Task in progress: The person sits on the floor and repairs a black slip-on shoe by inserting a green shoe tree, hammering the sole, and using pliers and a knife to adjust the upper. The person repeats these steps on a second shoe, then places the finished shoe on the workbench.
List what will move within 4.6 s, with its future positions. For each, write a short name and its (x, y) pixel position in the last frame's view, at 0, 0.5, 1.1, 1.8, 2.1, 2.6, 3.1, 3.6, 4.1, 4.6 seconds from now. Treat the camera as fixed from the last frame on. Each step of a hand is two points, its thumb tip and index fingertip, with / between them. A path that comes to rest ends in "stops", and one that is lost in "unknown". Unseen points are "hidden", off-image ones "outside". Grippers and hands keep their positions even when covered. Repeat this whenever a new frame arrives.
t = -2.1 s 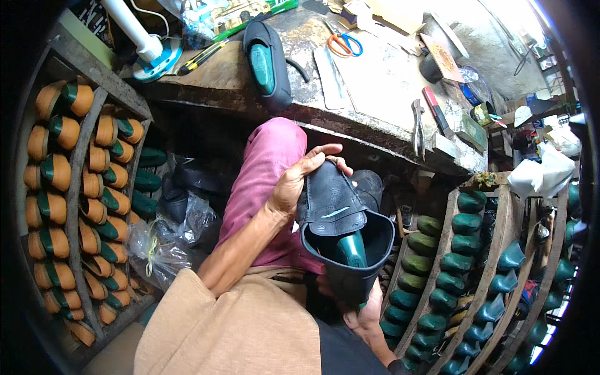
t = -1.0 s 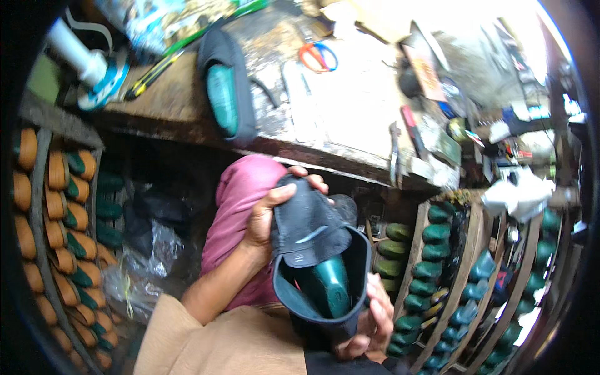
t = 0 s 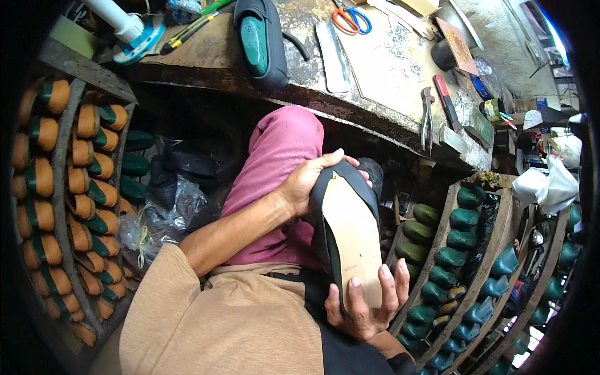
black loafer on a green shoe last: (349, 234) (354, 203) (340, 222) (344, 230) (353, 216) (365, 201) (350, 197) (346, 199) (354, 198) (346, 201)
metal shoehorn: (333, 57) (333, 57) (333, 57) (333, 57) (333, 57) (333, 57) (333, 57) (363, 82) (411, 225) (387, 222)
left hand: (339, 148)/(358, 163) (341, 140)/(358, 145) (326, 144)/(352, 139) (342, 150)/(357, 153) (343, 144)/(355, 147) (336, 172)/(337, 155) (333, 180)/(347, 182) (351, 183)/(349, 176) (353, 183)/(360, 176) (340, 187)/(345, 180)
right hand: (339, 288)/(355, 283) (335, 282)/(346, 266) (364, 255)/(338, 246) (337, 275)/(379, 254) (401, 279)/(395, 253) (382, 239)/(395, 201) (349, 117)/(360, 98) (354, 76)/(380, 60) (412, 239)/(419, 204) (373, 226)/(388, 205)

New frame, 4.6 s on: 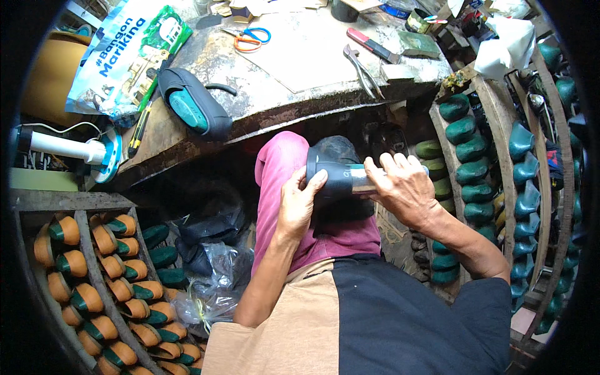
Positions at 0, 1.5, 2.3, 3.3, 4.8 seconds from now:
black loafer on a green shoe last: (336, 183) (318, 210) (329, 208) (311, 193) (322, 197)
metal shoehorn: (373, 178) (398, 213) (248, 71) (252, 76) (252, 76)
left hand: (322, 175)/(325, 166) (343, 194)/(338, 180) (331, 182)/(295, 160) (331, 210)/(307, 171) (355, 250)/(371, 234)
right hand: (371, 189)/(371, 164) (394, 202)/(390, 210) (254, 85)/(252, 77) (377, 111)/(375, 105) (379, 189)/(382, 191)

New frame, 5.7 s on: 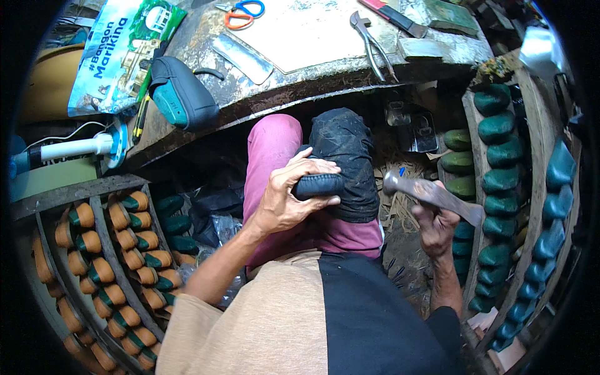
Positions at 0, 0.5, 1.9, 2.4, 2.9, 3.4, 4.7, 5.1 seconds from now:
black loafer on a green shoe last: (316, 183) (327, 186) (346, 184) (337, 183) (318, 178) (296, 181) (286, 181) (291, 183)
cobbler's hammer: (431, 199) (387, 186) (438, 153) (407, 162) (372, 165) (429, 170) (382, 185) (398, 211)
left hand: (337, 206)/(336, 179) (343, 205)/(340, 180) (367, 203)/(358, 177) (352, 203)/(347, 179) (335, 211)/(330, 176) (309, 216)/(303, 178) (297, 219)/(283, 180) (308, 219)/(300, 182)
right hand: (408, 208)/(412, 196) (374, 200)/(379, 188) (417, 160)/(417, 150) (411, 186)/(408, 179) (390, 178)/(389, 167) (387, 180)/(373, 174) (367, 192)/(357, 181) (371, 200)/(362, 191)

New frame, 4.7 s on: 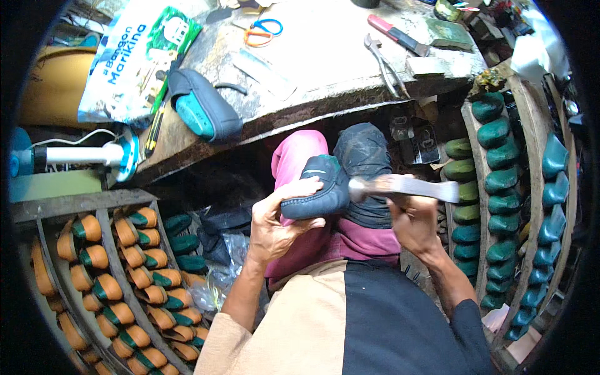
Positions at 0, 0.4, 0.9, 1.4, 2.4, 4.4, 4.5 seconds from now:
black loafer on a green shoe last: (317, 191) (322, 193) (343, 193) (368, 189) (331, 199) (339, 205) (338, 204)
cobbler's hammer: (403, 190) (420, 211) (425, 178) (451, 181) (437, 175) (396, 169) (396, 180)
left hand: (328, 227)/(315, 190) (339, 226)/(331, 190) (364, 223)/(360, 189) (382, 210)/(383, 178) (388, 225)/(382, 177) (350, 196)/(338, 147) (348, 196)/(338, 152)
right hand: (390, 197)/(381, 188) (395, 204)/(388, 196) (419, 185)/(413, 179) (434, 189)/(432, 181) (422, 182)/(424, 180) (383, 182)/(379, 158) (378, 189)/(375, 163)

